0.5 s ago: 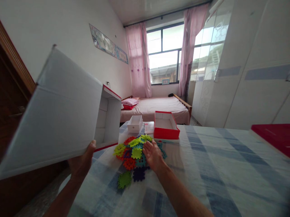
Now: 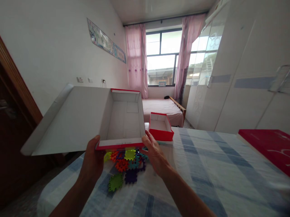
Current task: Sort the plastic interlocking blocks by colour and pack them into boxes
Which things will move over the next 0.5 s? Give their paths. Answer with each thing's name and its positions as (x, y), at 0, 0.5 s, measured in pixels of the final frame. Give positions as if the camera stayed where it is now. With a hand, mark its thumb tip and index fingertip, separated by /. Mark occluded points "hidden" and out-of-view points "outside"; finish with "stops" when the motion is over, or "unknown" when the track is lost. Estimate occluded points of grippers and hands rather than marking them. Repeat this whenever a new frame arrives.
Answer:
red shoebox with hinged lid: (119, 119) (148, 121)
right hand: (145, 137)/(144, 130) (168, 130)/(165, 131)

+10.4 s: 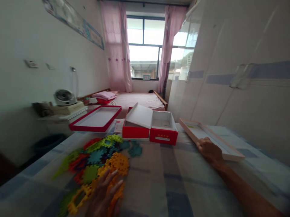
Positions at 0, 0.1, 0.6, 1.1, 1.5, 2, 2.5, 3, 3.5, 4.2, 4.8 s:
pile of colourful interlocking blocks: (99, 164) (97, 168) (104, 168) (105, 170) (106, 168) (108, 168) (111, 171) (122, 170) (118, 179) (126, 174) (132, 171)
shallow pale pink box tray: (209, 139) (203, 137) (200, 137) stops
left hand: (116, 200)/(122, 185) (107, 197)/(114, 181) (75, 146)/(81, 144) (87, 153)/(96, 148) (104, 138)/(109, 134) (119, 142)/(122, 139) (135, 156)/(139, 146) (157, 162)/(159, 150) outside/(129, 191) outside/(157, 170) (108, 150)/(112, 142)
right hand: (198, 142)/(199, 146) (190, 140)/(191, 142) (146, 135)/(141, 130) (132, 150)/(130, 152) (137, 134)/(136, 127) (136, 134)/(136, 123) (137, 134)/(136, 124) (171, 158)/(169, 148) (174, 161)/(172, 151) (174, 163)/(171, 154) (173, 163)/(170, 154)

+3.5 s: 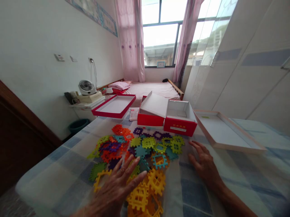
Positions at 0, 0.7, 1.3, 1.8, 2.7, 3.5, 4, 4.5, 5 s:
pile of colourful interlocking blocks: (136, 160) (143, 156) (147, 154) (156, 159) (160, 158) (161, 161) (159, 158) (159, 158) (163, 161)
left hand: outside/(146, 171) (176, 203)/(174, 158) (126, 133)/(129, 128) (150, 143)/(150, 133) (151, 135)/(152, 135) (144, 156)/(136, 142) (136, 147)/(133, 136) unknown
right hand: (192, 152)/(189, 143) (191, 154)/(188, 145) (190, 154)/(187, 145) (195, 156)/(187, 145) (196, 155)/(190, 144) (197, 156)/(189, 145) (193, 135)/(187, 128) (158, 133)/(158, 133) (175, 129)/(172, 128)

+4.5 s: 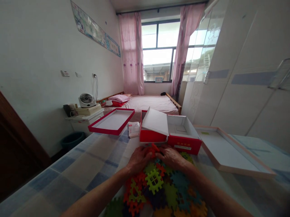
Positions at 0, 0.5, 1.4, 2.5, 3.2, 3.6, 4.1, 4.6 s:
pile of colourful interlocking blocks: (159, 184) (163, 187) (165, 186) (165, 186) (165, 184) (167, 182) (163, 185) (162, 183)
right hand: (157, 153)/(156, 152) (175, 149)/(171, 147) (186, 137)/(184, 130) (220, 189)/(214, 176) outside outside (198, 168)/(193, 161) (180, 153)/(175, 149)

